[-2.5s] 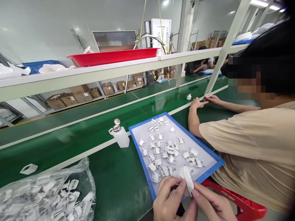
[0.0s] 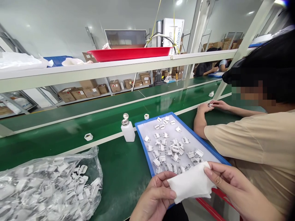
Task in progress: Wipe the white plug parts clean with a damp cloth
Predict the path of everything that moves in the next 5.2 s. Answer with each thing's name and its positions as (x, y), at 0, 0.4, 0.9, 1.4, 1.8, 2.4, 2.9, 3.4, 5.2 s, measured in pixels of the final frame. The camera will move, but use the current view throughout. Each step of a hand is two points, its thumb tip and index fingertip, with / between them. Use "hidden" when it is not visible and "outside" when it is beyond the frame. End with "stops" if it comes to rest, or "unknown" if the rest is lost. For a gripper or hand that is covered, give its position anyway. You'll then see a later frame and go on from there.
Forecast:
white wiping cloth: (191, 183) (192, 192) (174, 182) (173, 180) (174, 184) (163, 194) (162, 200) (164, 207) (136, 114)
left hand: (177, 195)/(173, 175) (181, 185)/(178, 189) (170, 173)/(172, 180) (167, 176)/(168, 179) (158, 175)/(162, 177) (154, 181)/(159, 179) (162, 184)/(159, 188) (162, 184)/(162, 190) (106, 170)/(106, 174)
right hand: (202, 170)/(195, 172) (194, 173)/(198, 182) (188, 191)/(174, 187) (180, 195)/(171, 182) (177, 181)/(170, 184) (164, 179)/(164, 177) (170, 190)/(167, 186) (166, 189)/(165, 189) (131, 121)/(132, 118)

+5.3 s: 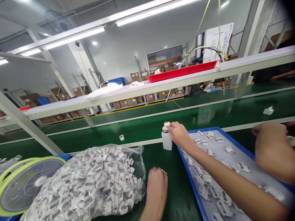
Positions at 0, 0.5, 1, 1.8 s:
white wiping cloth: (168, 125) (165, 128) (165, 128) (172, 190)
white plug part: (164, 172) (172, 190) (172, 190) (167, 192)
left hand: (159, 172)/(161, 178) (168, 187)/(163, 184) (170, 196)/(172, 184) (166, 198)/(171, 192)
right hand: (166, 130)/(167, 127) (164, 134)/(164, 130) (165, 135)/(166, 131) (177, 208)/(165, 189)

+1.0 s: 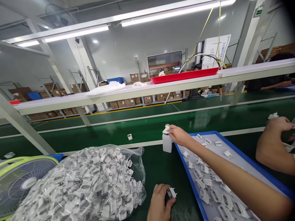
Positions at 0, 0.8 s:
white wiping cloth: (166, 130) (172, 194)
left hand: (170, 199)/(172, 187) (166, 202)/(171, 195)
right hand: (166, 136)/(166, 133) (177, 212)/(165, 192)

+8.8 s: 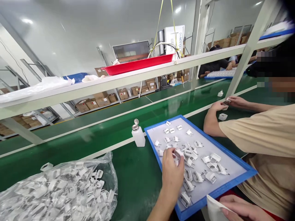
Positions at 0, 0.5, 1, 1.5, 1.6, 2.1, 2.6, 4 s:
white wiping cloth: hidden hidden hidden (134, 128) (134, 125) (134, 131) (133, 130) (144, 158)
white plug part: hidden hidden hidden hidden (94, 181) hidden hidden (141, 200)
left hand: (181, 158)/(178, 152) (163, 165)/(158, 151) (112, 186)/(109, 179) (110, 185)/(107, 178) (110, 184)/(108, 176) (135, 186)/(133, 192) (147, 194)/(148, 198) (137, 209)/(141, 195)

